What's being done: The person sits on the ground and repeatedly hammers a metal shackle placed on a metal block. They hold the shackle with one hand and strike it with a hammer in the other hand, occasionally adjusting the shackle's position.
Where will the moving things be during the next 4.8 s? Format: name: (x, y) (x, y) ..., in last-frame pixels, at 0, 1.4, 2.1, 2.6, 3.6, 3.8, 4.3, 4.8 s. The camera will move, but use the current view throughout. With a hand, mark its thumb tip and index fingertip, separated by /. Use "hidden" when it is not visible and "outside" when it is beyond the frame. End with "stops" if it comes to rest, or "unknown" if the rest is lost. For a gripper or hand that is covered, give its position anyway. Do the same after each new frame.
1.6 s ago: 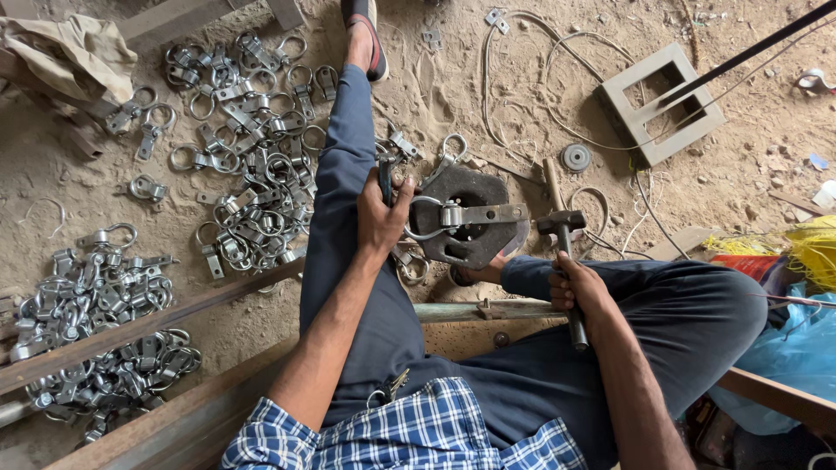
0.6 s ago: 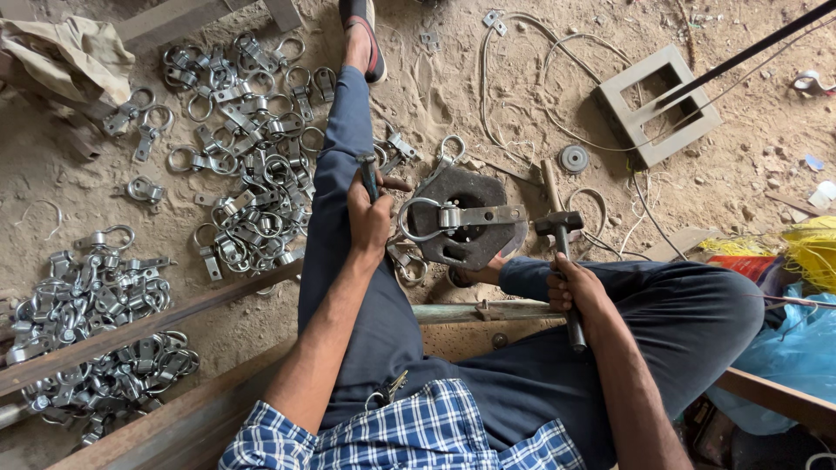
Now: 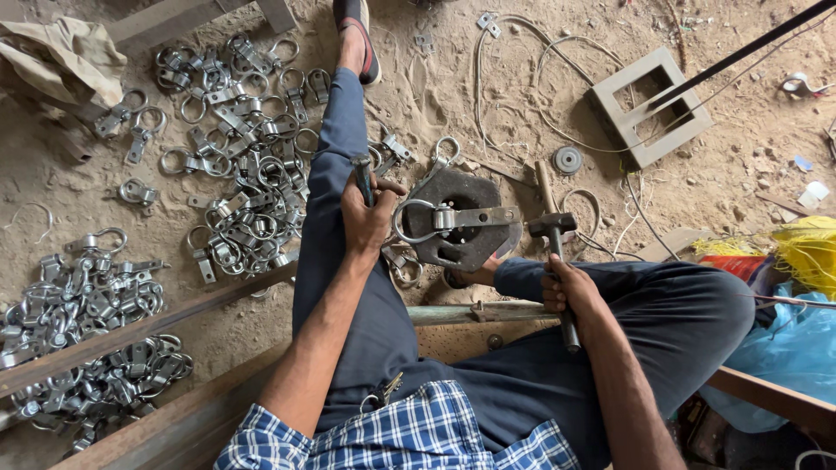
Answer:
black sledge hammer: (556, 251) (554, 250) (562, 248) (575, 259) (584, 187) (577, 182) (577, 171) (584, 185)
steel chisel: (364, 179) (362, 174) (406, 216) (529, 309) (524, 227) (520, 224) (519, 222) (528, 229)
steel shackle with flat strap: (451, 218) (451, 218) (451, 218) (451, 218) (450, 226) (444, 225) (430, 230) (430, 230)
left hand: (391, 189)/(375, 188) (369, 175)/(384, 185) (418, 218)/(418, 211) (512, 323)/(525, 295) (459, 254)/(466, 220) (459, 252)/(464, 219) (497, 258)/(486, 211) (513, 241)/(524, 219)
right hand: (553, 256)/(548, 272) (551, 257)/(549, 274) (556, 248)/(548, 269) (549, 298)/(544, 284) (562, 221)/(553, 224) (559, 211)/(548, 215) (559, 202)/(552, 207) (583, 210)/(566, 230)

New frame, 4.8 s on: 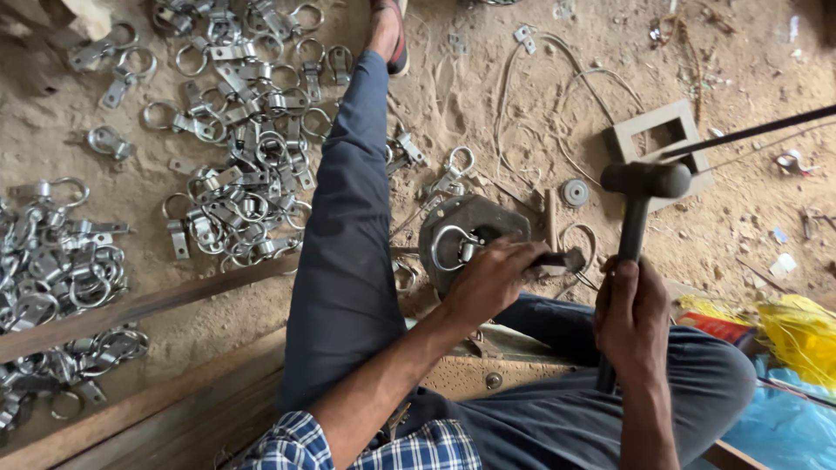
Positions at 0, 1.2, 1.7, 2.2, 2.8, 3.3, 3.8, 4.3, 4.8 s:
black sledge hammer: (634, 232) (631, 391) (746, 344) (649, 355) (660, 391) (652, 384) (621, 359) (625, 292) outside
steel chisel: (551, 260) (538, 246) (530, 256) (527, 240) (511, 220) (520, 232) (536, 248) (549, 242) (543, 244)
steel shackle with flat strap: (468, 248) (474, 244) (465, 245) (472, 244) (494, 243) (491, 242) (475, 236) (485, 228) (479, 237)
left hand: (533, 269)/(550, 249) (540, 260)/(544, 238) (536, 261)/(542, 245) (532, 254)/(536, 236) (528, 244)/(528, 223) (532, 250)/(534, 234) (529, 255)/(544, 236) (534, 258)/(536, 244) (532, 255)/(544, 248)
right hand: (629, 259)/(601, 273) (642, 418)/(597, 415) (685, 395)/(670, 395) (649, 383)/(610, 390) (667, 411)/(619, 415) (659, 407)/(611, 409) (615, 382)/(590, 401) (612, 344)/(601, 356) (835, 463)/(751, 436)

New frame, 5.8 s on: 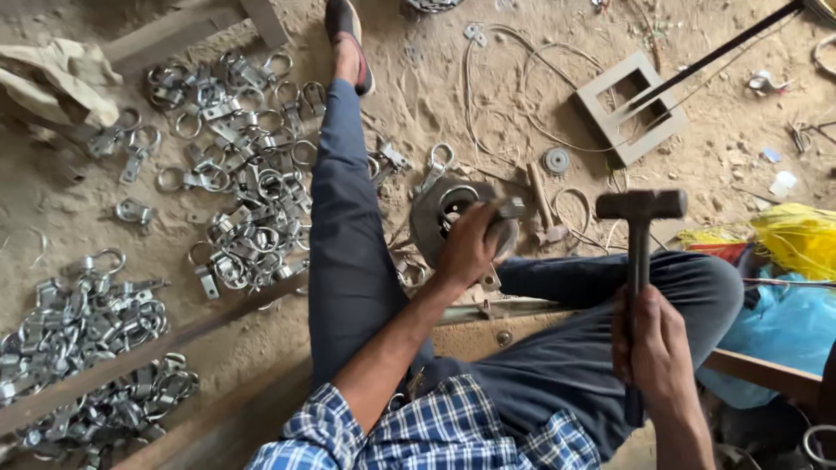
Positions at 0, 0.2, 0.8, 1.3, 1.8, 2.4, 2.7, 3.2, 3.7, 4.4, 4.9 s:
black sledge hammer: (639, 261) (629, 302) (618, 289) (617, 287) (617, 285) (613, 285) (611, 285) (596, 271) (594, 259) (566, 258) (599, 270)
steel chisel: (502, 218) (471, 195) (431, 186) (377, 207) (463, 219) (476, 218) (487, 220) (511, 228) stops
steel shackle with flat strap: (456, 225) (475, 255) (460, 227) (454, 224) (464, 223) (469, 222) (451, 222) (450, 222) (446, 227) (452, 224) (455, 223)
left hand: (507, 229)/(507, 209) (488, 207)/(485, 204) (451, 194)/(434, 192) (409, 219)/(393, 221) (487, 227)/(484, 217) (500, 223)/(495, 211) (508, 228)/(496, 212) (514, 237)/(514, 211) stops
right hand: (652, 292)/(617, 314) (640, 324)/(607, 340) (628, 309)/(596, 325) (627, 306)/(597, 326) (627, 305)/(597, 322) (623, 307)/(593, 324) (623, 307)/(592, 326) (603, 300)/(599, 319) (600, 301)/(594, 319) (572, 281)/(561, 274) (602, 294)/(594, 275)

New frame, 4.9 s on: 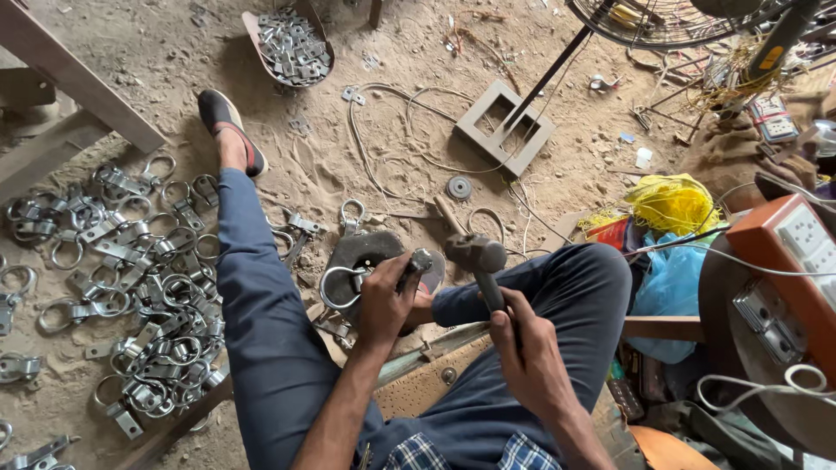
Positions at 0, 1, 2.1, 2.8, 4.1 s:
black sledge hammer: (489, 287) (461, 281) (652, 285) (498, 307) (476, 269)
steel chisel: (411, 270) (410, 264) (412, 262) (318, 252) (287, 299)
left hand: (422, 270)/(415, 250) (424, 268)/(414, 249) (420, 268)/(413, 252) (329, 258)/(343, 247) (319, 296)/(302, 314)
right hand: (496, 309)/(487, 292) (474, 300)/(468, 302) (575, 278)/(565, 277) (505, 305)/(487, 325) (481, 263)/(473, 282)

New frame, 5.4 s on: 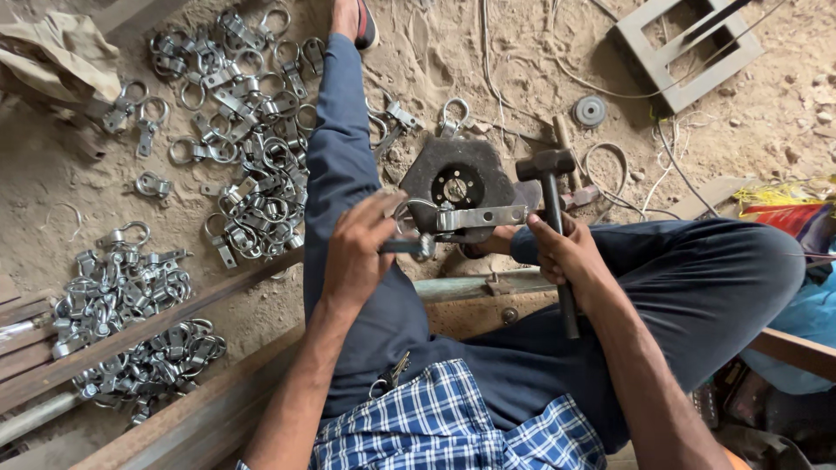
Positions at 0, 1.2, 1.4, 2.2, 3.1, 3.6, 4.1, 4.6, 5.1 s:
black sledge hammer: (553, 209) (561, 204) (565, 202) (546, 202) (565, 231) (572, 221) (558, 216) (551, 220) (592, 252)
steel chisel: (406, 247) (367, 249) (375, 274) (412, 264) (512, 258) (512, 237) (509, 230) (522, 232) (529, 226)
steel shackle with flat strap: (451, 218) (456, 227) (457, 236) (449, 217) (445, 206) (453, 210) (456, 208) (447, 206) (447, 203)
left hand: (410, 229)/(400, 229) (407, 232)/(382, 244) (398, 250)/(374, 261) (398, 223)/(389, 231) (513, 256)/(515, 236) (470, 236)/(462, 186) (470, 232)/(466, 185) (518, 237)/(527, 213) (515, 239)/(521, 212)
right hand: (531, 218)/(543, 235) (540, 227)/(535, 225) (544, 224)/(539, 224) (520, 229)/(528, 225) (534, 259)/(528, 251) (544, 244)/(542, 240) (533, 241)/(537, 235) (528, 245)/(533, 233) (578, 271)/(577, 279)

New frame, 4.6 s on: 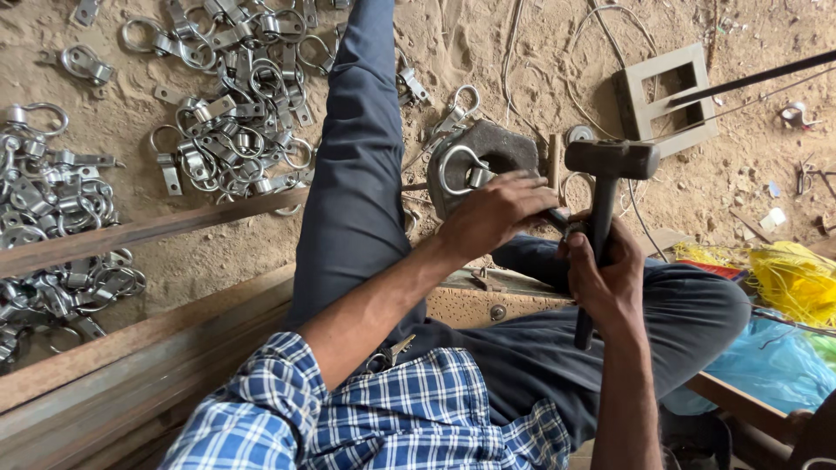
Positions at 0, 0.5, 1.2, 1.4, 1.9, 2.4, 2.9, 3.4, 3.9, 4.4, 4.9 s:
black sledge hammer: (602, 211) (638, 251) (604, 303) (605, 317) (652, 335) (646, 325) (646, 327) (644, 323) (641, 319) (626, 303) (617, 240)
steel chisel: (558, 219) (557, 217) (544, 214) (541, 214) (537, 202) (530, 211) (519, 164) (533, 163) (534, 172) (543, 194) (537, 189)
left hand: (543, 225)/(560, 203) (539, 226)/(553, 201) (539, 219)/(553, 200) (538, 217)/(555, 196) (534, 215)/(552, 194) (527, 216)/(553, 196) (539, 185)/(540, 177) (547, 184)/(544, 170) (541, 193)/(539, 175) (540, 206)/(544, 187) (539, 205)/(541, 187)
right hand: (574, 231)/(574, 222) (623, 266)/(610, 275) (601, 343)/(622, 324) (604, 339)/(598, 355) (653, 351)/(615, 359) (650, 346)/(618, 361) (653, 340)/(613, 351) (650, 338)/(610, 347) (649, 334)/(608, 344) (625, 324)/(610, 339) (618, 269)/(610, 288)

